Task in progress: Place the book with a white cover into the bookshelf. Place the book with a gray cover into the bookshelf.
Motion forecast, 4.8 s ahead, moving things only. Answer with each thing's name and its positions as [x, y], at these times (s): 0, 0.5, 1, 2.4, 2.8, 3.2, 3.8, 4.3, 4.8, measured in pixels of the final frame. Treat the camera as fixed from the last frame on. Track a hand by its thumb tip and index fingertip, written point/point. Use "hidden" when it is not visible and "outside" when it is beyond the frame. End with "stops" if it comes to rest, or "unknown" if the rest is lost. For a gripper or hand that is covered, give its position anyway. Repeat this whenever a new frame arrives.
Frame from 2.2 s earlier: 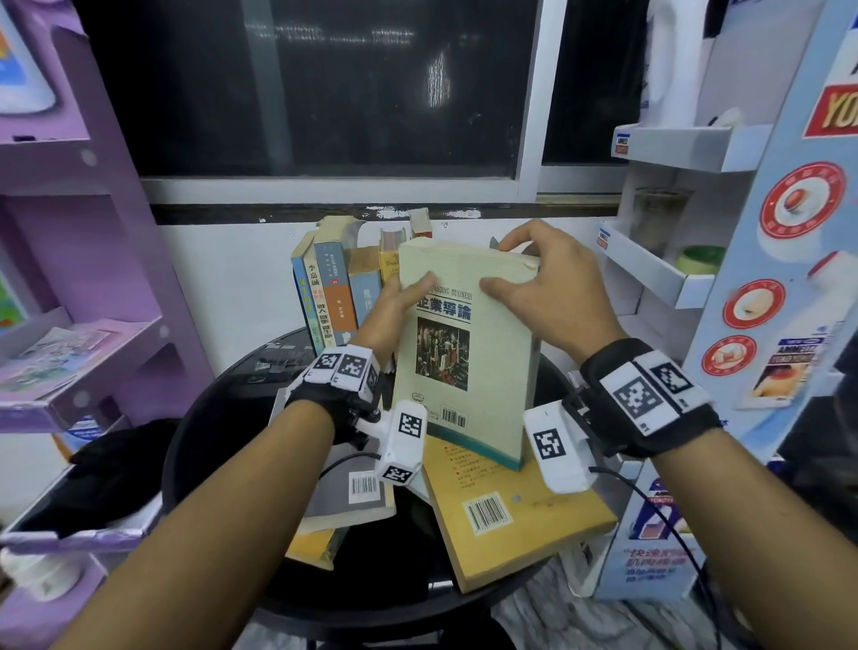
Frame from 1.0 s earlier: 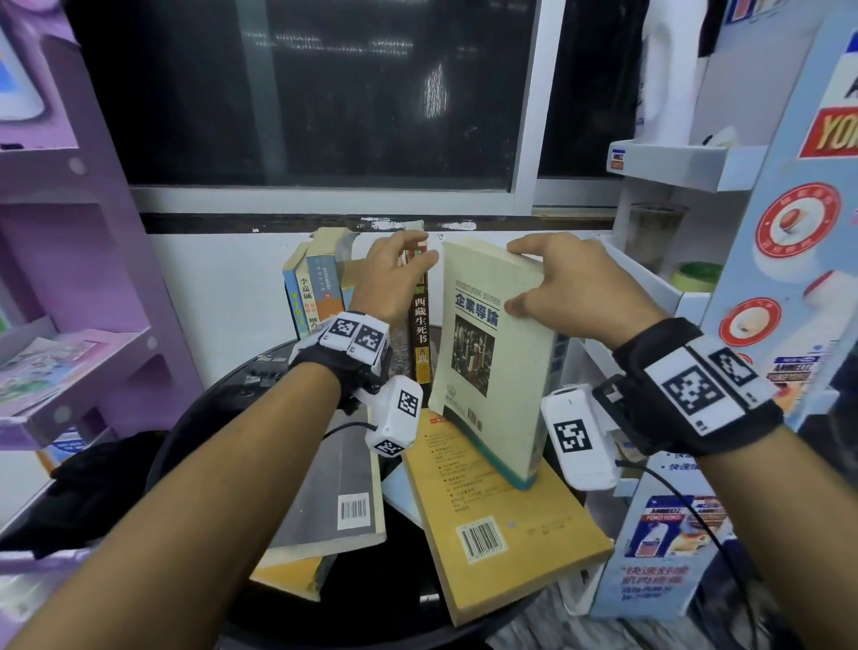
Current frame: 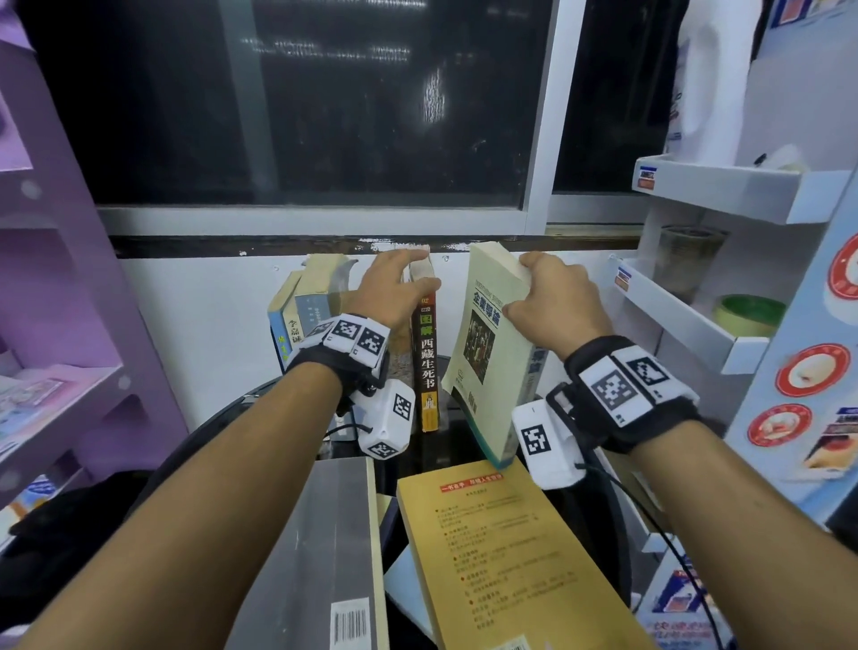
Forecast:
white book with teal edge: [493, 348] [451, 331] [436, 334] [432, 345] [433, 347] [433, 344] [437, 358] [425, 361] [425, 361]
gray book: [322, 556] [322, 556] [322, 556] [322, 556] [322, 556] [322, 556] [322, 556] [322, 556] [328, 533]
left hand: [435, 273]/[425, 248] [442, 284]/[431, 262] [430, 291]/[421, 270] [427, 288]/[418, 267] [427, 288]/[419, 268] [430, 293]/[422, 268] [402, 325]/[401, 290] [335, 387]/[332, 354] [288, 490]/[260, 467]
right hand: [506, 301]/[514, 267] [455, 295]/[468, 263] [446, 297]/[448, 261] [430, 337]/[425, 267] [430, 338]/[425, 271] [432, 339]/[427, 270] [431, 346]/[451, 273] [375, 394]/[405, 338] [323, 483]/[360, 437]

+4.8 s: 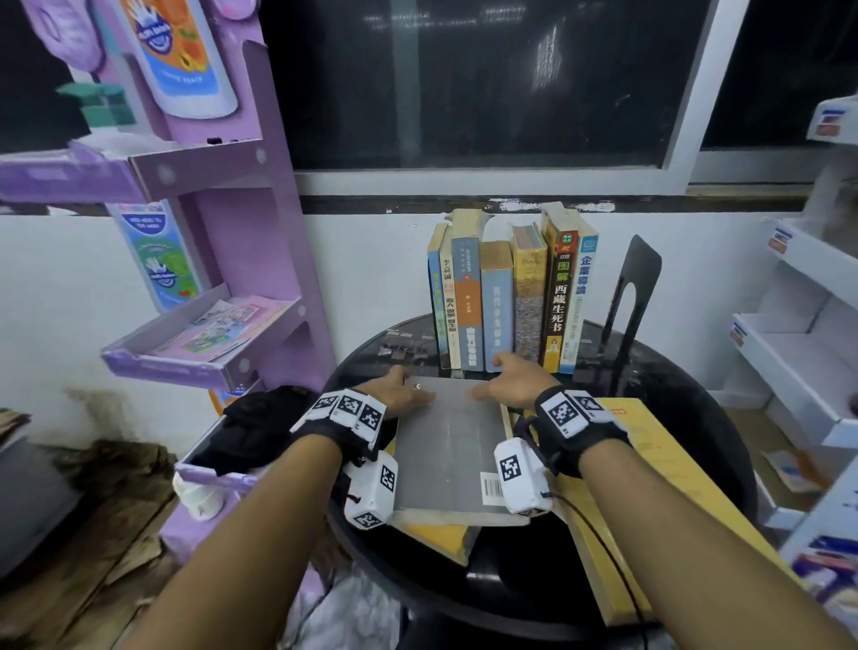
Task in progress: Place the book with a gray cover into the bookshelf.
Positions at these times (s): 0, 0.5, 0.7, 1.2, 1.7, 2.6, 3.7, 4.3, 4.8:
gray book: [450, 449] [451, 449] [452, 448] [448, 412] [446, 368] [445, 379] [629, 335] [623, 306] [596, 311]
left hand: [439, 394]/[411, 379] [433, 412]/[406, 377] [434, 412]/[410, 368] [425, 369]/[405, 317] [428, 299]/[417, 271] [427, 301]/[429, 289] [569, 232]/[566, 225] [580, 230]/[573, 205] [582, 254]/[578, 215]
right hand: [468, 390]/[494, 363] [461, 413]/[485, 388] [466, 411]/[488, 388] [461, 372]/[485, 331] [456, 324]/[472, 283] [455, 332]/[437, 276] [661, 275]/[659, 218] [666, 250]/[655, 227] [595, 252]/[603, 218]

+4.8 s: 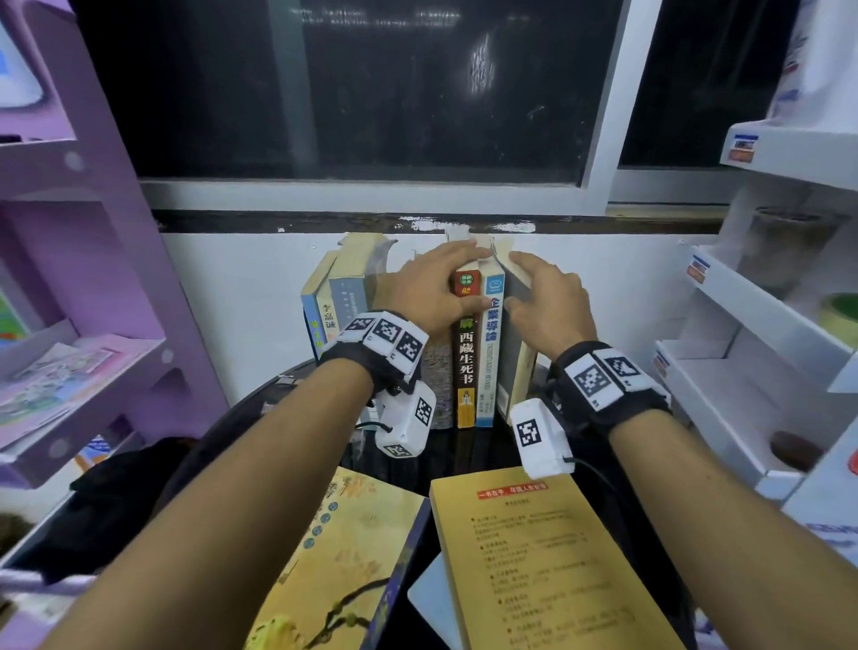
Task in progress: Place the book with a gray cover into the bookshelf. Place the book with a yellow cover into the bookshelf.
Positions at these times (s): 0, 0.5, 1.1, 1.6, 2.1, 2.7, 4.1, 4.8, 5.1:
gray book: [516, 351] [501, 360] [500, 360] [497, 360] [497, 361] [503, 360] [536, 309] stops
large yellow book with barcode: [536, 563] [536, 563] [536, 563] [536, 563] [536, 563] [536, 563] [551, 555] [545, 534] [531, 497]
left hand: [491, 296]/[487, 247] [485, 302]/[485, 262] [485, 300]/[485, 265] [486, 302]/[485, 265] [486, 302]/[485, 266] [479, 304]/[485, 255] [497, 529]/[451, 457] [494, 517]/[484, 437] [489, 478]/[475, 403]
right hand: [506, 293]/[514, 251] [492, 329]/[486, 279] [488, 341]/[488, 277] [485, 345]/[494, 290] [487, 345]/[500, 298] [498, 349]/[500, 280] [540, 528]/[563, 487] [571, 551]/[573, 475] [566, 529]/[574, 417]

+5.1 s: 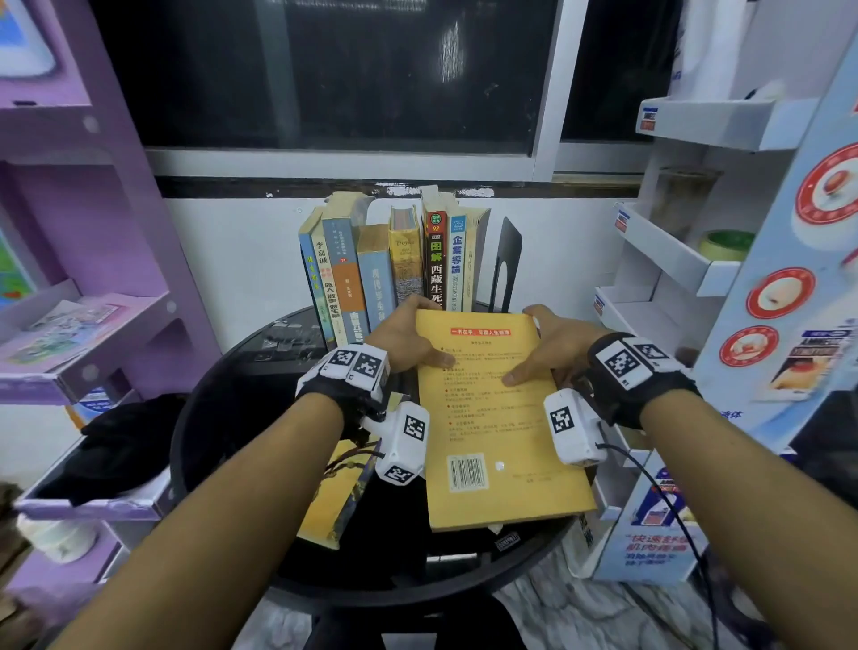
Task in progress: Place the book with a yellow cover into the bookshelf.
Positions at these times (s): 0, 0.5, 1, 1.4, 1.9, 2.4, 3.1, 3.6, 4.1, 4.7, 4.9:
large yellow book with barcode: [493, 415] [464, 336] [465, 331] [465, 338] [507, 337] [544, 312] [512, 275] [494, 263] [479, 266] stops
left hand: [451, 362]/[440, 313] [431, 262]/[414, 243] [431, 264]/[423, 244] [434, 262]/[432, 241] [435, 241]/[425, 209] [466, 231]/[459, 196] [482, 231]/[481, 197] [472, 241]/[471, 222] stops
right hand: [506, 390]/[516, 323] [480, 281]/[516, 228] [498, 264]/[499, 232] [479, 276]/[458, 223] [517, 253]/[499, 213] [549, 231]/[551, 191] [516, 216]/[523, 180] [500, 209]/[507, 181] [475, 218]/[484, 191] [471, 274]/[472, 200] [468, 275]/[469, 200]

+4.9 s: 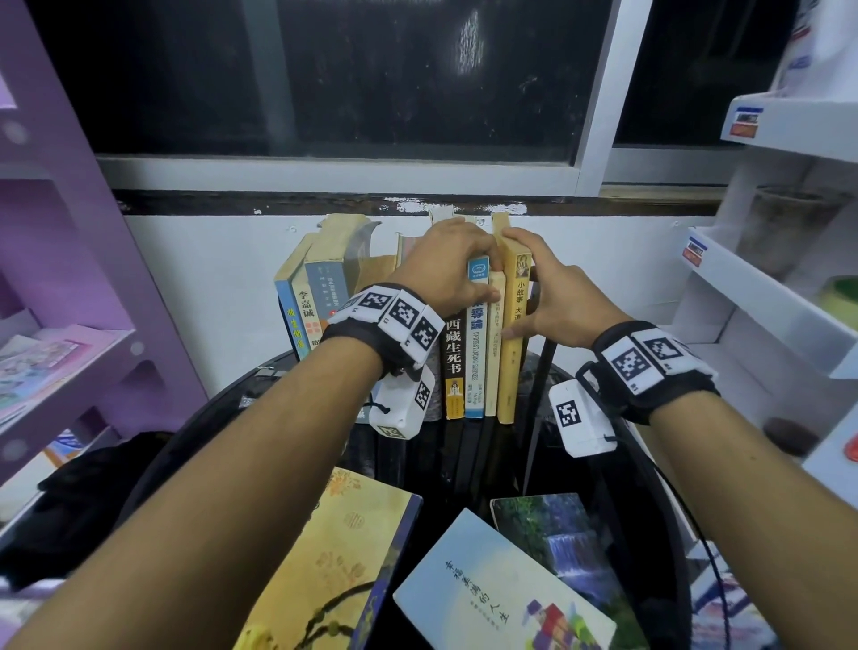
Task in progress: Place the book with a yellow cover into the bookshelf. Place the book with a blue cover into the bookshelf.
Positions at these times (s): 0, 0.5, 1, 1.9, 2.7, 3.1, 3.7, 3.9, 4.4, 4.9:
large yellow book with barcode: [512, 331] [507, 329] [507, 327] [512, 333] [512, 329] [525, 343] [542, 439] stops
small light blue book with colorful picture: [499, 590] [499, 590] [499, 590] [499, 590] [499, 590] [499, 590] [499, 590] [499, 590] [500, 599] [493, 572]
left hand: [505, 290]/[500, 264] [505, 288]/[498, 264] [504, 289]/[495, 264] [506, 292]/[496, 267] [504, 292]/[498, 267] [499, 302]/[505, 254] [484, 440]/[487, 390] [473, 476]/[472, 422] [479, 629]/[476, 511] [486, 558]/[472, 466]
right hand: [501, 333]/[504, 233] [498, 326]/[500, 235] [497, 328]/[498, 235] [496, 332]/[499, 239] [498, 329]/[503, 232] [508, 333]/[524, 237] [490, 473]/[498, 413] [488, 506]/[498, 447] outside/[506, 559] [508, 609]/[499, 538]

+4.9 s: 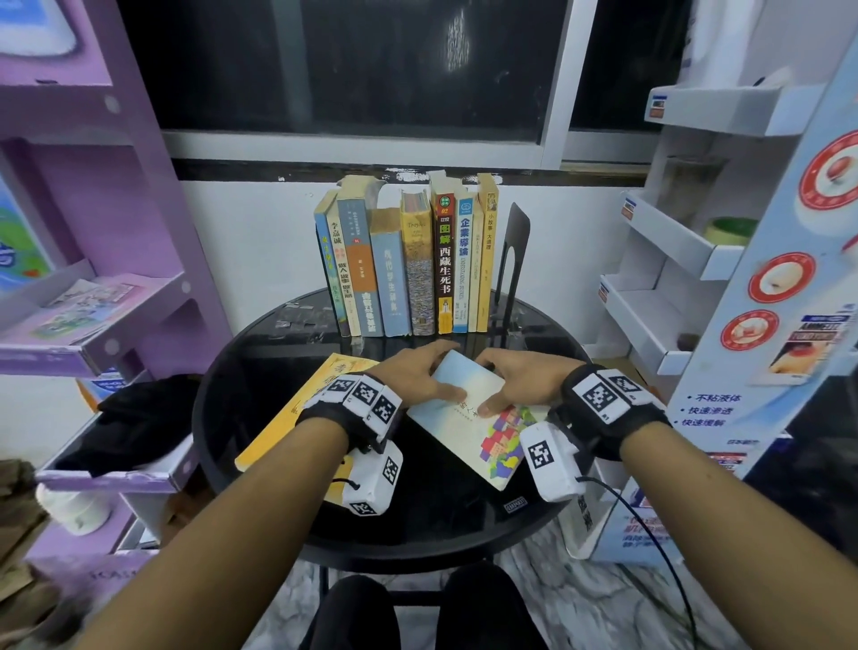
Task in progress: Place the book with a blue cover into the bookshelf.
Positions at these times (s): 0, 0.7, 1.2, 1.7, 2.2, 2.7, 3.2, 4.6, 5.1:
small light blue book with colorful picture: [472, 418] [475, 336] [505, 320] [524, 294] [511, 281] [497, 286] stops
left hand: [466, 391]/[457, 345] [452, 295]/[458, 281] [501, 279]/[506, 264] [508, 218]/[515, 197] [496, 230]/[508, 192] [487, 221]/[494, 185] [487, 218]/[491, 180] [484, 222]/[495, 182] [474, 264]/[487, 238]
right hand: [480, 411]/[475, 379] [478, 319]/[483, 283] [522, 303]/[513, 272] [535, 275]/[527, 247] [514, 266]/[512, 239] [495, 263]/[487, 237] [489, 293]/[481, 240] [491, 292]/[496, 240] [505, 337]/[505, 307]

